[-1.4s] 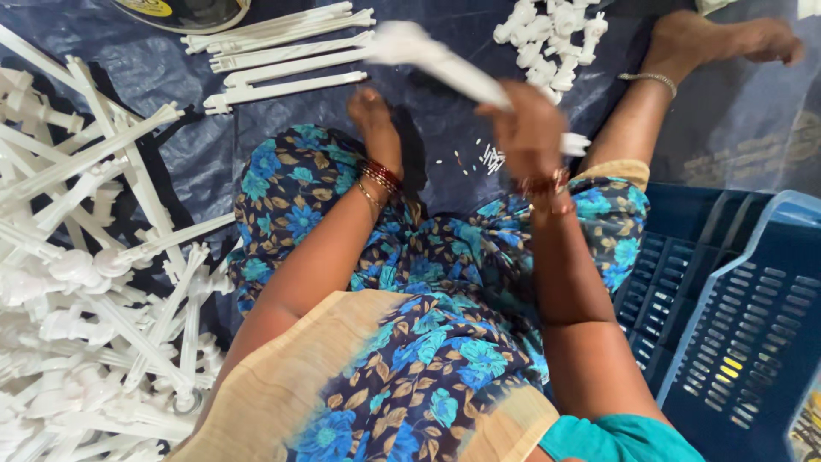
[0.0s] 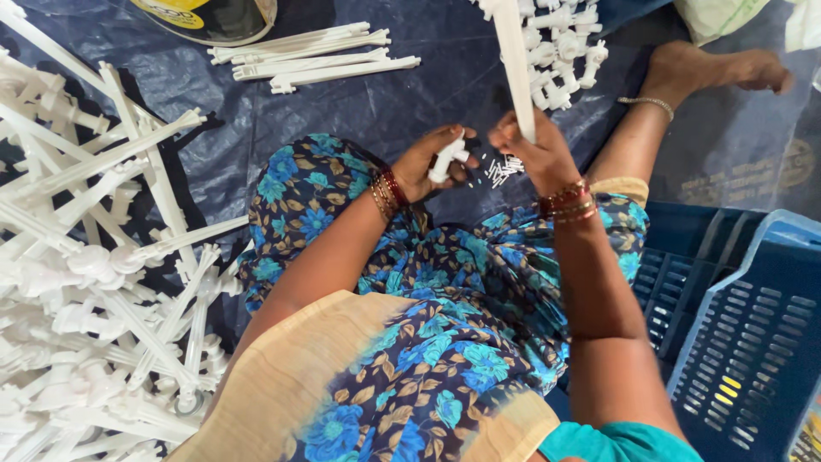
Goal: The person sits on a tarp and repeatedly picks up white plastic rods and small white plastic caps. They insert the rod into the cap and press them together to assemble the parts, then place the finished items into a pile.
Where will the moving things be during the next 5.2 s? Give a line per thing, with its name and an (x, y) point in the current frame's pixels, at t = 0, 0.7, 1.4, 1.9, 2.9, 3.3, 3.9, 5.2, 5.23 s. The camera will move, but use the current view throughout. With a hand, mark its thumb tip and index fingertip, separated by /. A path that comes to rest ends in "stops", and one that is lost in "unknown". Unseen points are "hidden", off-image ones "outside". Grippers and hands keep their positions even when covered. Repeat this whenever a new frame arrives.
white plastic rod: (514, 64) (567, 108) (554, 160) (550, 159) (545, 157) (554, 151) (539, 156) (555, 117) (552, 107)
small white plastic cap: (448, 158) (461, 137) (467, 135) (469, 138) (464, 138) (465, 140) (463, 137) (454, 126) (449, 124)
left hand: (452, 124)/(468, 131) (479, 144)/(478, 134) (491, 147)/(482, 123) (492, 146)/(488, 125) (487, 142)/(483, 124) (487, 145)/(477, 128) (486, 142)/(481, 123) (467, 123)/(461, 119) (461, 119)/(456, 117)
right hand: (506, 133)/(506, 127) (549, 133)/(573, 91) (508, 150)/(507, 126) (505, 150)/(502, 130) (501, 146)/(496, 127) (505, 145)/(495, 130) (500, 144)/(498, 126) (544, 126)/(557, 102) (560, 120)/(576, 101)

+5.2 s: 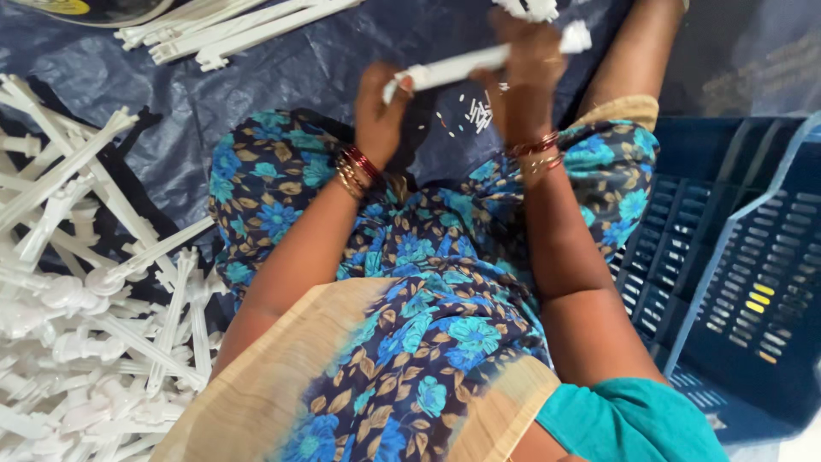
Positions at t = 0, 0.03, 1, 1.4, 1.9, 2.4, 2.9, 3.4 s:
white plastic rod: (494, 58) (490, 48) (481, 28) (484, 27) (490, 34) (494, 110) (488, 134) (461, 66)
small white plastic cap: (394, 86) (389, 85) (401, 109) (400, 111) (406, 113) (413, 116) (410, 117) (367, 45)
left hand: (406, 81)/(401, 78) (399, 77)/(396, 77) (390, 89)/(397, 88) (391, 91)/(398, 88) (405, 98)/(407, 89) (410, 104)/(411, 101) (429, 113)/(415, 100) (342, 83)/(341, 84)
right hand: (488, 70)/(495, 42) (504, 61)/(516, 37) (423, 104)/(420, 93) (407, 101)/(412, 95) (423, 98)/(423, 104) (410, 131)/(422, 89) (426, 120)/(424, 104) (458, 85)/(469, 77)

